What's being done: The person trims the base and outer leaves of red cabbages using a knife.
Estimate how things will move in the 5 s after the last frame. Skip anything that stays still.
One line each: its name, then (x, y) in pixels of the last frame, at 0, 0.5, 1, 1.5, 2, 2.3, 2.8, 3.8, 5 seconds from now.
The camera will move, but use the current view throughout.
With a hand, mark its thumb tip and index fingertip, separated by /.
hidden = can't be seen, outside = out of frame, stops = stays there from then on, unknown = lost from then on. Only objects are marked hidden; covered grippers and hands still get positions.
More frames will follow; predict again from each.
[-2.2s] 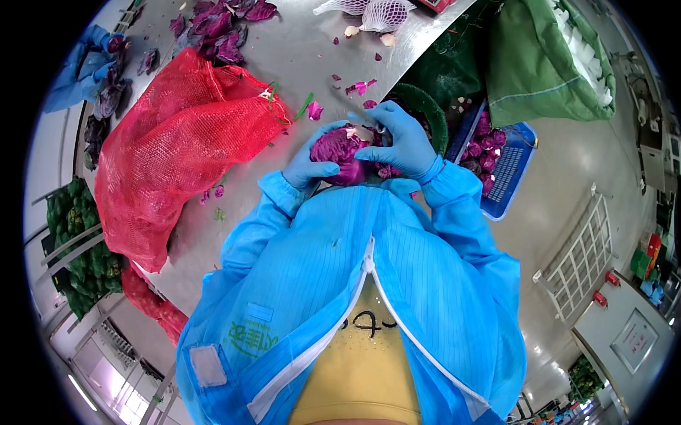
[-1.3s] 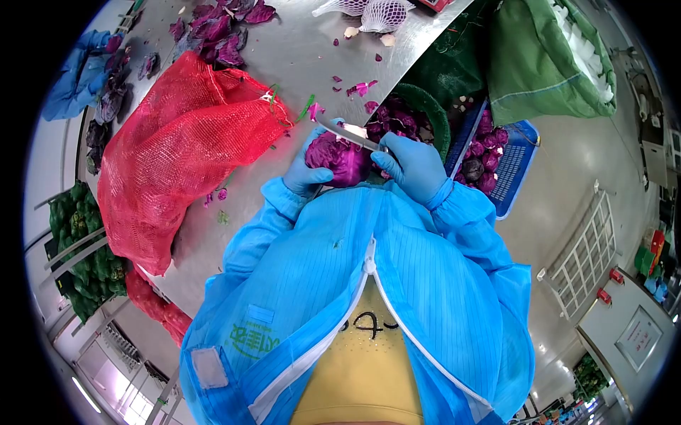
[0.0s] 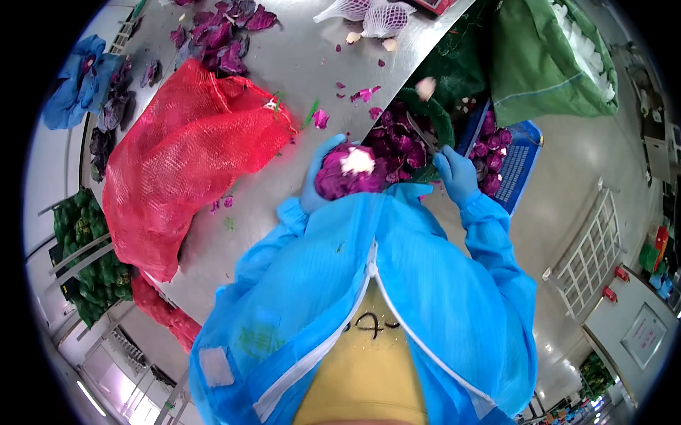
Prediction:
trimmed bright purple cabbage: (349, 173) (339, 156) (341, 160) (343, 160) (344, 160) (341, 154) (342, 157) (345, 155) (339, 155)
curved steel knife: (425, 139) (383, 121) (356, 126) (372, 116) (351, 143) (365, 107) (348, 138) (358, 118) (385, 109)
left hand: (358, 189)/(341, 137) (352, 192)/(326, 123) (351, 192)/(330, 125) (349, 188)/(336, 126) (353, 187)/(340, 129) (360, 185)/(332, 121) (359, 186)/(330, 126) (362, 183)/(331, 126) (360, 182)/(330, 133)
right hand: (433, 156)/(438, 157) (369, 166)/(380, 133) (370, 162)/(370, 137) (368, 156)/(370, 134) (373, 151)/(370, 137) (359, 156)/(372, 123) (362, 162)/(364, 138) (362, 146)/(372, 133) (375, 143)/(381, 134)

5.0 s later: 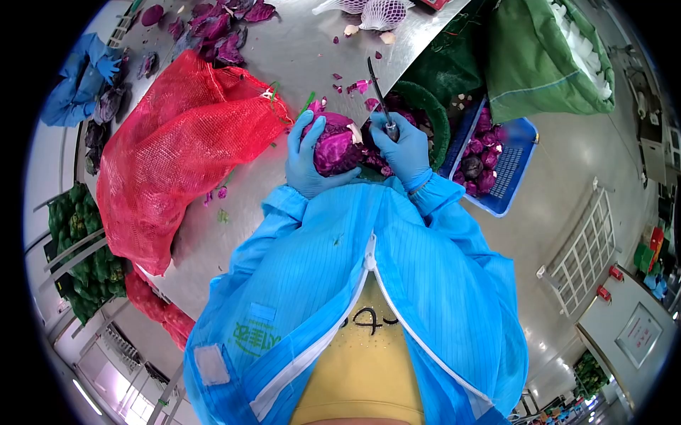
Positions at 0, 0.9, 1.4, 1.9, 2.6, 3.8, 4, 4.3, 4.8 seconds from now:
trimmed bright purple cabbage: (334, 143) (334, 142) (347, 162) (345, 165) (328, 159) (331, 164) stops
curved steel knife: (381, 100) (382, 97) (337, 122) (331, 133) (389, 153) (396, 143) (395, 156) stops
left hand: (354, 172)/(325, 121) (350, 169)/(319, 111) (335, 165)/(351, 133) (326, 151)/(349, 143) (306, 149)/(342, 136) (308, 158)/(353, 144) (308, 156)/(350, 143) (311, 157)/(351, 142) (314, 160)/(351, 142)
right hand: (370, 133)/(377, 124) (373, 128)/(381, 103) (365, 159)/(366, 125) (360, 148)/(361, 136) (405, 166)/(414, 140) (411, 150)/(428, 125) (411, 165)/(425, 136) (414, 166)/(429, 139) (419, 159)/(430, 135)

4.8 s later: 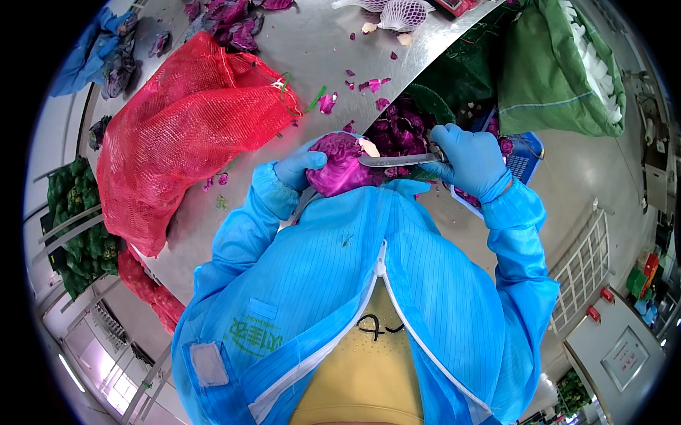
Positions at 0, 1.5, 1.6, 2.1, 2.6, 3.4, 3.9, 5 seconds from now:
trimmed bright purple cabbage: (342, 163) (357, 148) (360, 145) (354, 72) outside stops
curved steel knife: (404, 160) (435, 83) (430, 86) (452, 87) (487, 125) (510, 130) (509, 134) (474, 97)
red mesh sack: (182, 131) (182, 131) (182, 131) (182, 131) (182, 131) (182, 131) (182, 131) (165, 143)
small purple cabbage scraps: (372, 85) (372, 85) (372, 85) (372, 85) (372, 85) (382, 96) (371, 94) hidden
left hand: (322, 156)/(360, 141) (338, 143)/(366, 123) (335, 137)/(367, 124) (323, 58)/(350, 62) (320, 2)/(293, 22) (421, 73)/(427, 41) (368, 123)/(355, 86) (222, 96)/(194, 102)
right hand: (426, 164)/(439, 142) (401, 116)/(403, 114) (403, 117)/(407, 103) (436, 111)/(437, 103) (469, 141)/(465, 138) (493, 142)/(489, 141) (495, 142)/(491, 140) (451, 117)/(449, 113)

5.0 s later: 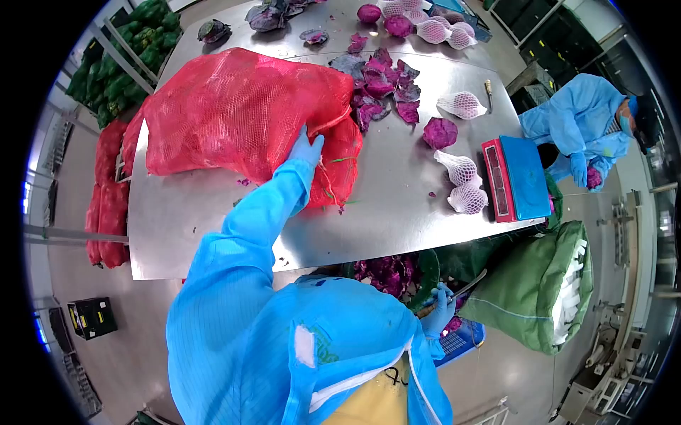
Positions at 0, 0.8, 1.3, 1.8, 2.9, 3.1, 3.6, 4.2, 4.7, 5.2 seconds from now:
curved steel knife: (466, 287) (439, 289) (427, 256) (347, 176) (407, 257) (418, 253) (407, 240) (395, 226) (413, 245) (429, 274)
red mesh sack: (250, 117) (245, 112) (260, 116) (255, 124) (275, 132) stops
red cabbage with dusky leaves: hidden hidden (353, 180) (338, 202) (373, 228) (381, 231) (373, 232) (372, 224) (386, 231) (381, 230)
wilted yellow-green cabbage leaf: hidden hidden hidden (348, 203) (463, 285) (473, 288) (415, 275) hidden hidden (457, 314)
purple outer cabbage leaf: hidden hidden hidden hidden hidden hidden hidden (384, 224) (409, 238) (412, 271)
left hand: (316, 137)/(298, 118) (319, 112)/(300, 86) (337, 153)/(327, 138) (327, 199)/(318, 181) (352, 246)/(364, 193) (367, 248)/(403, 214) (379, 256)/(376, 209) (371, 246)/(378, 209) (377, 256)/(399, 205) (375, 262)/(390, 204)
right hand: (443, 290)/(443, 286) (423, 296)/(424, 291) (402, 262)/(404, 256) (334, 210)/(351, 180) (397, 256)/(400, 267) (406, 249)/(409, 261) (413, 280)/(410, 285) (385, 238)/(397, 221) (406, 244)/(405, 243) (405, 283)/(411, 282)

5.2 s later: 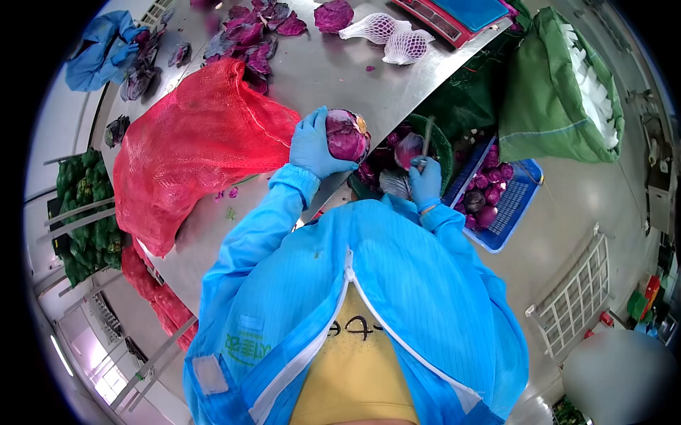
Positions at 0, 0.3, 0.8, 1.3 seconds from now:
curved steel knife: (427, 141) (358, 138) (353, 144) (354, 135)
right hand: (409, 166)/(416, 161) (362, 161)/(371, 154) (358, 163)/(369, 160) (363, 151)/(370, 148)

